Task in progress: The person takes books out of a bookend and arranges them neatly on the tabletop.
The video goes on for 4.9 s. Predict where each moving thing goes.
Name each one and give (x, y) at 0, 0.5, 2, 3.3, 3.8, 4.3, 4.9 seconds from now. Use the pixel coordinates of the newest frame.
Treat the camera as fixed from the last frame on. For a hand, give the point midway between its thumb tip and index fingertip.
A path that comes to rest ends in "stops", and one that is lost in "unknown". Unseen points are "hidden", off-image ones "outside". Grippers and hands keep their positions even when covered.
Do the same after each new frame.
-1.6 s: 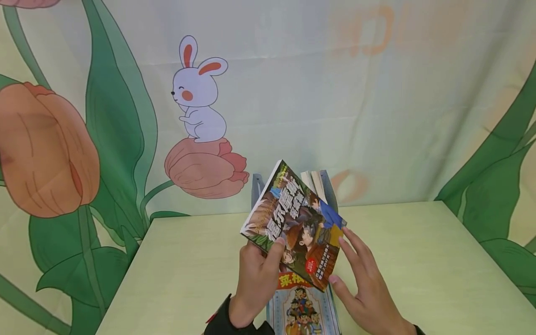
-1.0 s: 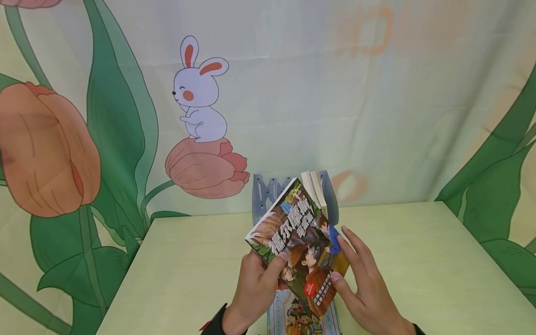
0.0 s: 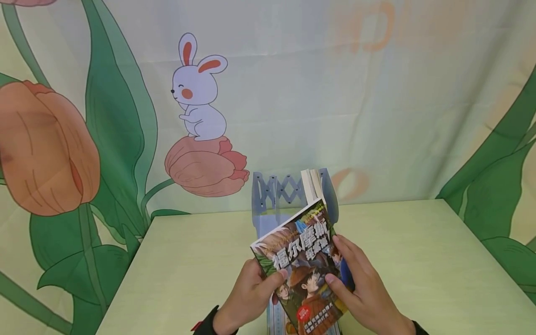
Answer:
dark illustrated Sherlock Holmes book: (303, 269) (304, 274) (305, 282) (303, 289) (302, 290) (303, 293) (303, 295)
left hand: (282, 254) (277, 267) (273, 243) (262, 242) (261, 241) (262, 245) (265, 247)
right hand: (318, 246) (319, 246) (316, 248) (314, 255) (311, 257) (311, 259) (310, 263)

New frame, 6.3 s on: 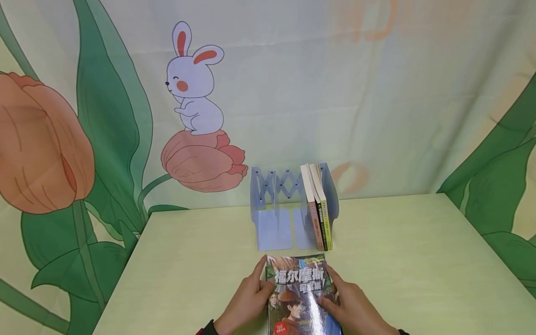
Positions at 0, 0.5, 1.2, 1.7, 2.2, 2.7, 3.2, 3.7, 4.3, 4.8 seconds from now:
left hand: (265, 255) (266, 257) (266, 259) (265, 260) (263, 261) (263, 256) (270, 253) (281, 246) (295, 227) (298, 209)
right hand: (308, 268) (307, 269) (308, 272) (308, 273) (308, 269) (311, 266) (311, 260) (313, 257) (315, 254) (318, 253)

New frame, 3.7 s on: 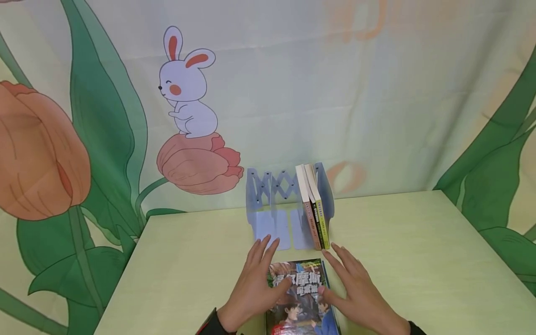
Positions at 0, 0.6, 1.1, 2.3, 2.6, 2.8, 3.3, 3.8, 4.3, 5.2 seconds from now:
left hand: (277, 247) (291, 227) (294, 209) (296, 197) (298, 195) (298, 195) (297, 192) (296, 193) (296, 192) (294, 188)

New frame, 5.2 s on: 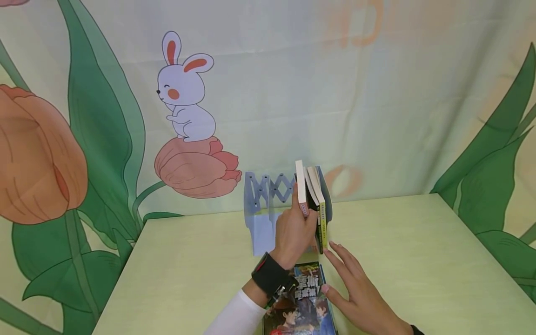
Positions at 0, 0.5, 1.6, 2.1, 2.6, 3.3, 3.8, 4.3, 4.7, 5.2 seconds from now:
peach and white book with tree picture: (302, 202) (301, 199) (298, 200) (293, 200) (284, 203) (271, 213) (271, 225) (268, 235) (271, 245) (279, 258)
left hand: (292, 192) (291, 189) (284, 217) (279, 221) (266, 212) (250, 212) (245, 218) (240, 222) (243, 228) (250, 235)
right hand: (312, 255) (312, 255) (319, 252) (323, 249) (325, 247) (327, 245) (329, 245) (327, 245) (324, 241) (313, 233)

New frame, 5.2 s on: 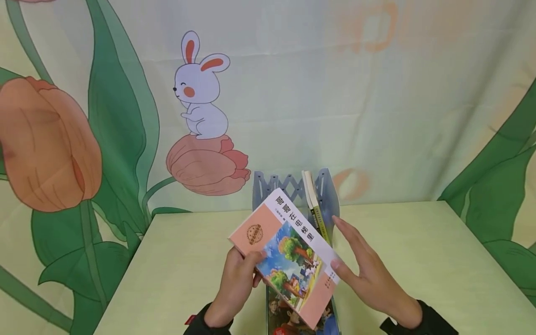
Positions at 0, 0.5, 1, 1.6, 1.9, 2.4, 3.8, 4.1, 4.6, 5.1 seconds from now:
peach and white book with tree picture: (287, 256) (295, 268) (299, 274) (303, 279) (302, 281) (304, 287) (301, 300) (301, 303) stops
left hand: (259, 233) (262, 235) (267, 239) (270, 235) (270, 234) (269, 236) (267, 252) (267, 256) (267, 259) (266, 261)
right hand: (321, 233) (313, 235) (310, 240) (313, 244) (313, 245) (313, 252) (308, 269) (309, 272) stops

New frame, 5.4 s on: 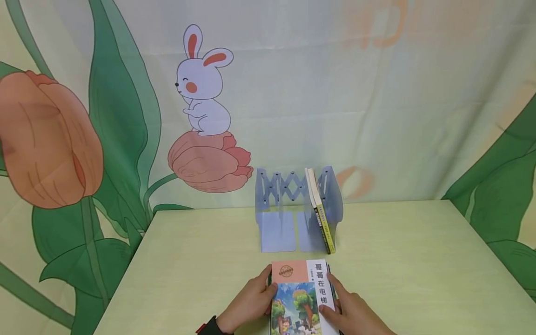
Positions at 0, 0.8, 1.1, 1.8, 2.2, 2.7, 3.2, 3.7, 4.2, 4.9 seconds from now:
left hand: (268, 260) (269, 258) (272, 257) (279, 255) (283, 252) (291, 232) (295, 215) (299, 208) (305, 204) (304, 205)
right hand: (310, 275) (309, 275) (311, 272) (313, 266) (315, 267) (313, 266) (315, 267) (315, 267) (314, 269) (318, 267)

